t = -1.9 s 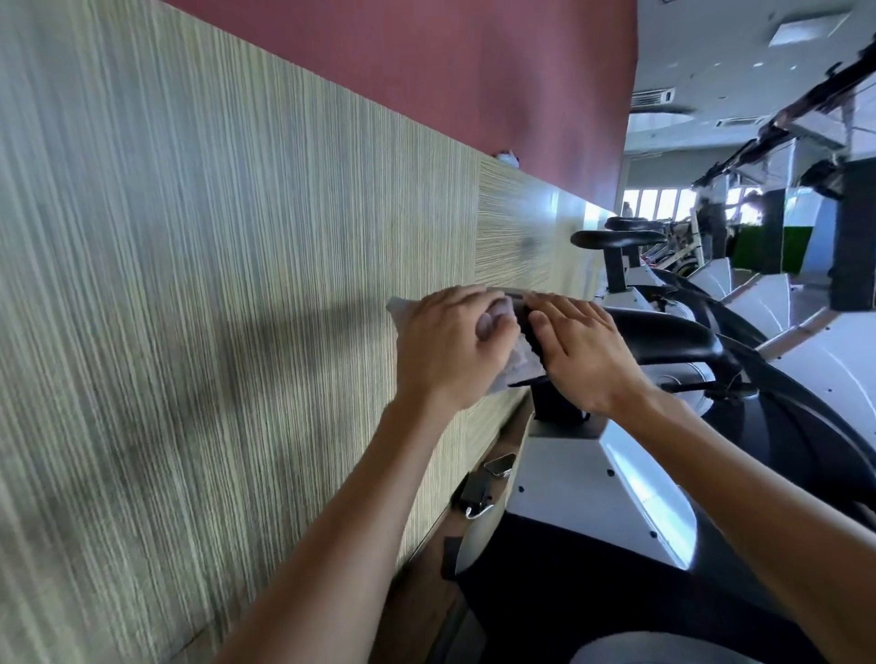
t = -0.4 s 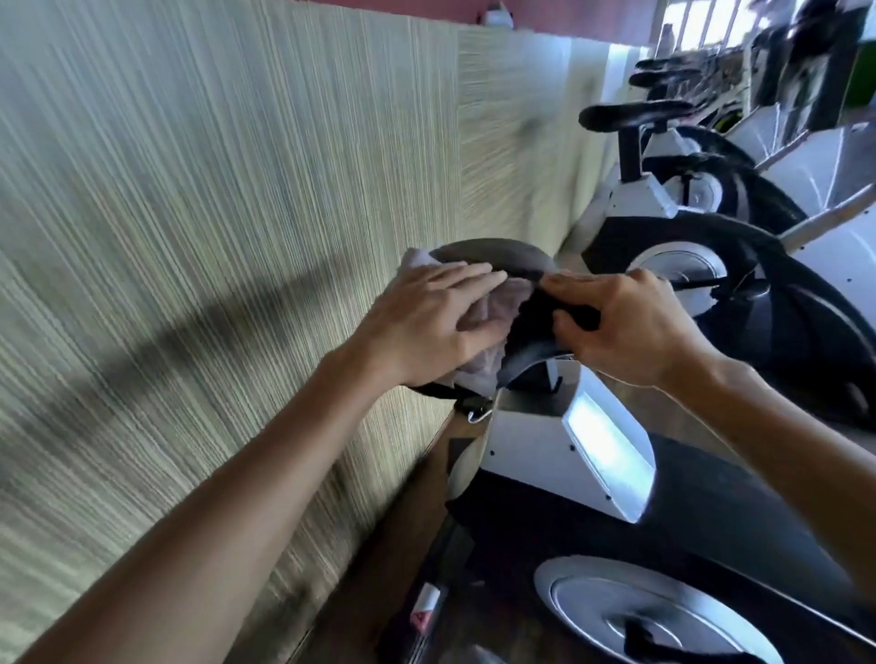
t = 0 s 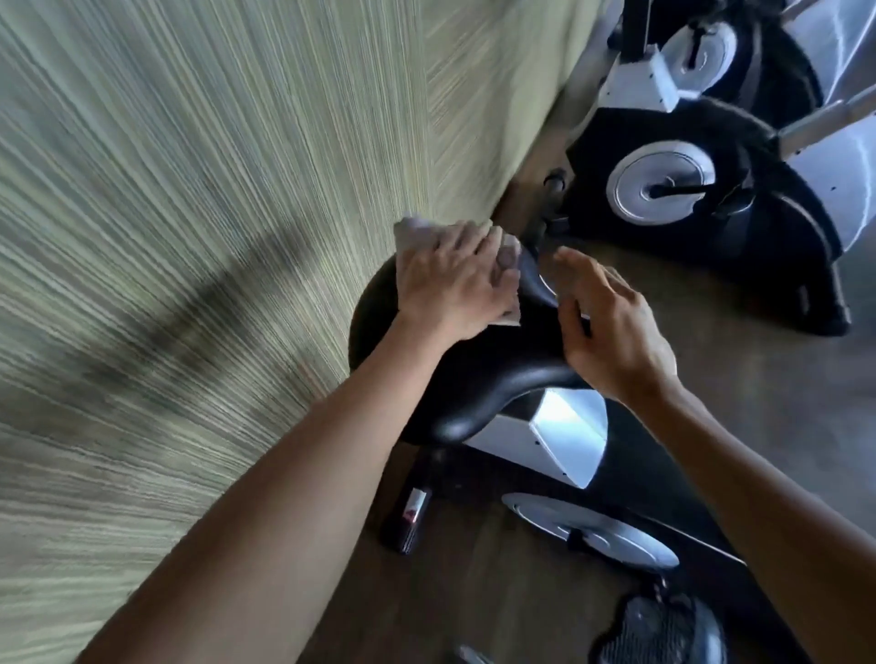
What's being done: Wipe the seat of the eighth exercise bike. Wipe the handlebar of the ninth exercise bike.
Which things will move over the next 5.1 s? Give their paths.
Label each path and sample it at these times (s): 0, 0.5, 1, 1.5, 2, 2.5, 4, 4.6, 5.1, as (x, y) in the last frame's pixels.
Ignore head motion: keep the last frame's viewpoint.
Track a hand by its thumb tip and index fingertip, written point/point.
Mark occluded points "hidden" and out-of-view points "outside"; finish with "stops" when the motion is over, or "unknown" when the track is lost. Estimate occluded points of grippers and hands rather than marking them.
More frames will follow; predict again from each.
small grey-lilac cleaning cloth: (452, 260) (453, 283) (497, 309) (538, 299) (560, 317) hidden hidden hidden hidden
left hand: (512, 266)/(490, 233) (518, 291)/(492, 252) (533, 344)/(545, 286) (596, 344)/(586, 309) (598, 341)/(558, 329) unknown
right hand: (571, 298)/(563, 256) (582, 280)/(569, 266) (593, 258)/(573, 268) (653, 293)/(624, 300) (696, 350)/(658, 361) unknown

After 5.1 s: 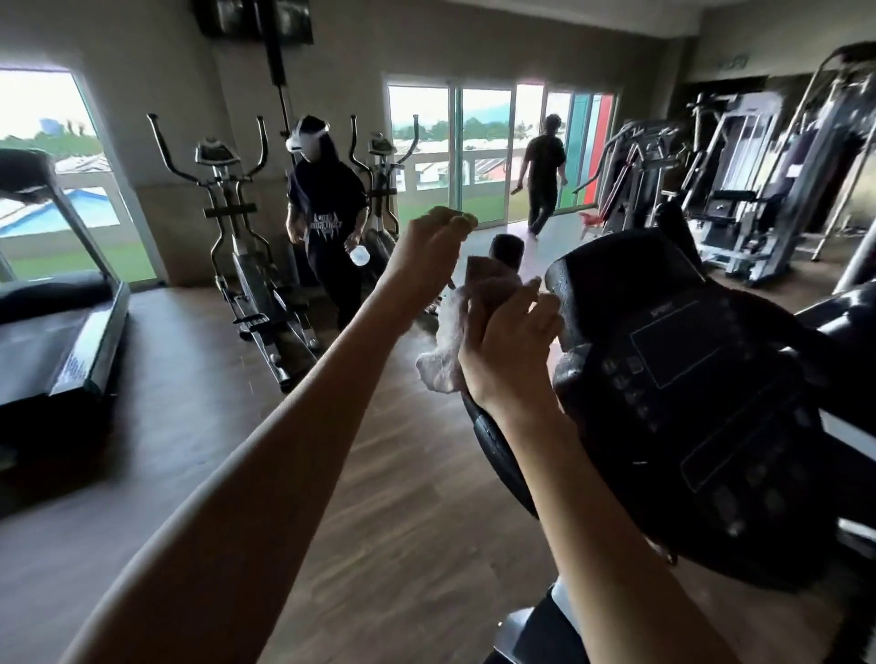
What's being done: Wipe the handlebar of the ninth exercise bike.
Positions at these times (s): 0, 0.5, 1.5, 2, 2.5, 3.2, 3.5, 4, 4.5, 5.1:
small grey-lilac cleaning cloth: (468, 318) (467, 327) (484, 300) (484, 266) (484, 278) (499, 251) (477, 293) (479, 313) (480, 315) (478, 308)
left hand: (475, 217)/(481, 230) (511, 227)/(500, 244) (512, 226)/(509, 241) (506, 224)/(511, 233) (482, 204)/(504, 232) (482, 205)/(513, 244) (495, 211)/(517, 239) (492, 216)/(519, 226) (488, 219)/(516, 229) (483, 217)/(519, 234)
right hand: (472, 295)/(540, 282) (461, 309)/(521, 290) (464, 260)/(528, 263) (467, 259)/(529, 244) (468, 272)/(521, 261) (476, 255)/(540, 234) (464, 284)/(522, 243) (463, 298)/(527, 270) (460, 308)/(518, 282) (462, 296)/(520, 263)

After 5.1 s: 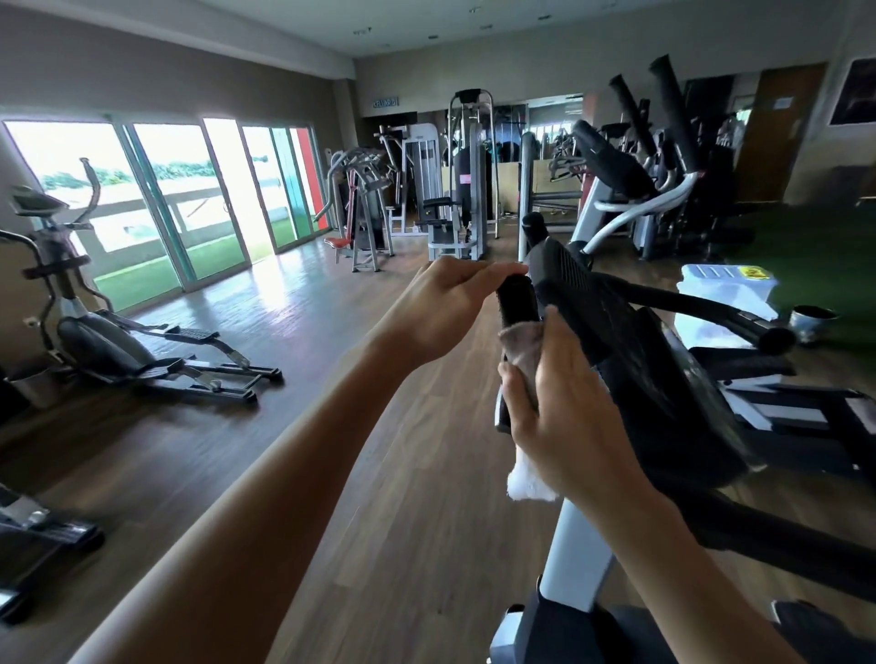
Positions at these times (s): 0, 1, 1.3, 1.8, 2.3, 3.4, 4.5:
small grey-lilac cleaning cloth: (524, 367) (513, 344) (510, 368) (513, 373) (520, 360) (522, 368) (521, 379)
left hand: (514, 263)/(531, 271) (551, 216)/(617, 277) (539, 216)/(615, 262) (529, 239)/(614, 295) (480, 263)/(512, 307) (516, 267)/(526, 314) (513, 275)/(532, 276)
right hand: (504, 360)/(544, 302) (505, 353)/(552, 297) (516, 362)/(551, 310) (528, 375)/(531, 333) (538, 368)/(524, 318) (538, 382)/(524, 324) (530, 380)/(541, 336)

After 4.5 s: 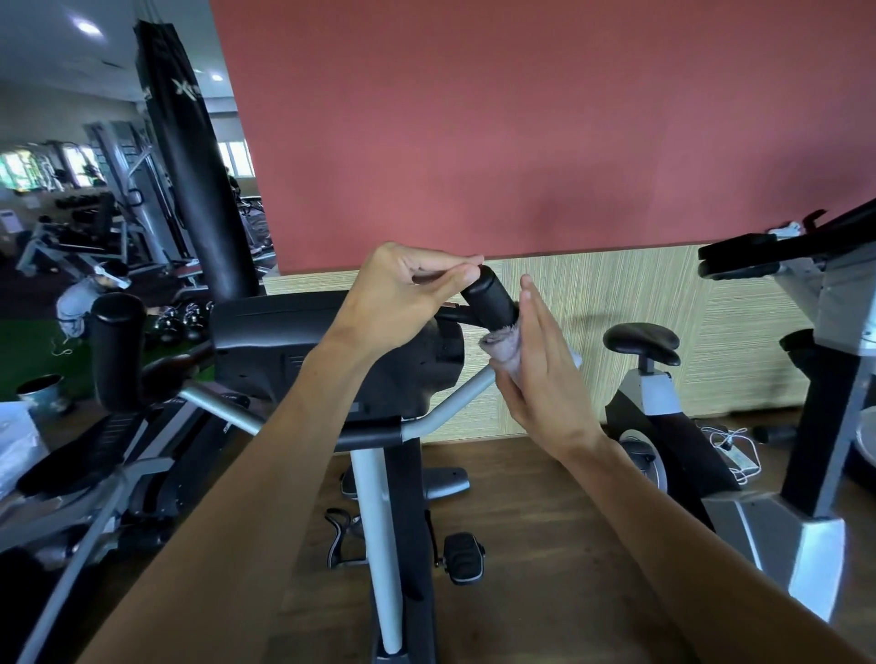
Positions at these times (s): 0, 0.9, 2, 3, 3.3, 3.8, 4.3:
small grey-lilac cleaning cloth: (505, 348) (567, 373) (562, 354) (533, 373) (527, 363) (532, 372) (528, 365)
left hand: (469, 270)/(474, 262) (469, 270)/(477, 253) (535, 303)/(499, 330) (537, 318)/(519, 337) (536, 316)/(518, 341) (540, 326)/(523, 286) (544, 332)/(534, 287)
right hand: (497, 349)/(526, 286) (561, 387)/(585, 324) (546, 373)/(563, 301) (521, 377)/(549, 328) (522, 370)/(553, 328) (531, 375)/(568, 335) (530, 371)/(561, 327)

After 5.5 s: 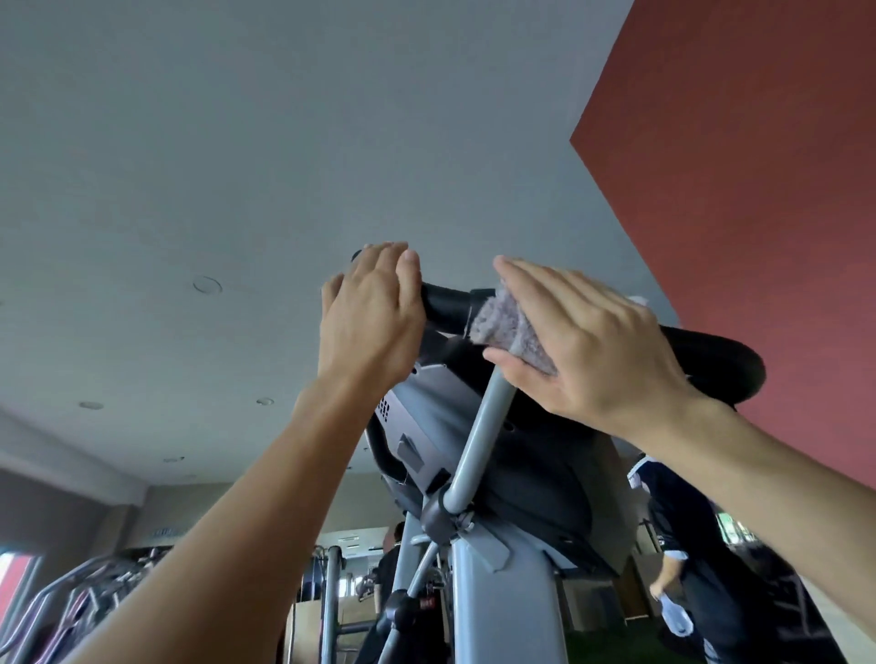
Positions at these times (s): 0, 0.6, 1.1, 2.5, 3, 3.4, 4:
small grey-lilac cleaning cloth: (509, 329) (643, 360) (687, 366) (724, 379) (731, 370) (713, 368) (667, 360)
left hand: (397, 252)/(412, 257) (570, 267)/(547, 317) (566, 283)/(555, 331) (629, 296)/(600, 345) (646, 287)/(637, 342) (644, 291)/(637, 342) (577, 270)/(547, 319)
right hand: (500, 336)/(523, 258) (617, 368)/(649, 288) (661, 375)/(691, 297) (688, 382)/(720, 312) (703, 382)/(702, 318) (692, 377)/(698, 313) (644, 378)/(643, 311)

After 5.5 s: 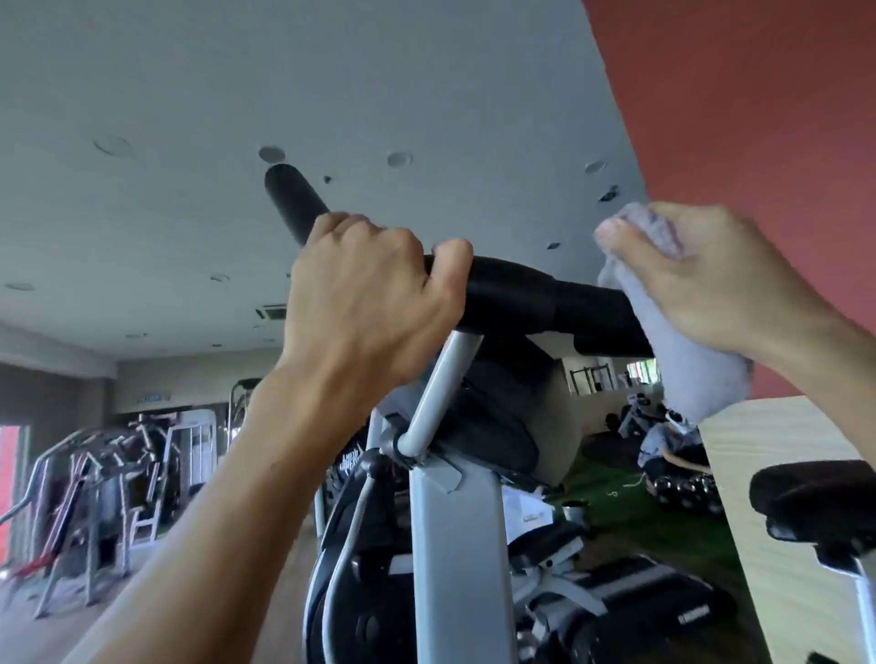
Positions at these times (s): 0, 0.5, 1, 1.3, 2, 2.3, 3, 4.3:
small grey-lilac cleaning cloth: (673, 329) (473, 216) (397, 243) (434, 249) (459, 251) (439, 252) (563, 301) (683, 306)
left hand: (434, 237)/(393, 300) (392, 261)/(390, 271) (342, 226)/(356, 240) (344, 237)/(358, 248) (348, 244)/(365, 253) (339, 262)/(360, 263) (406, 260)/(371, 303) (495, 270)/(432, 292)
right hand: (601, 220)/(618, 271) (409, 170)/(442, 217) (388, 210)/(380, 268) (445, 220)/(402, 269) (490, 228)/(438, 265) (466, 227)/(415, 267) (591, 303)/(522, 288) (714, 307)/(615, 300)

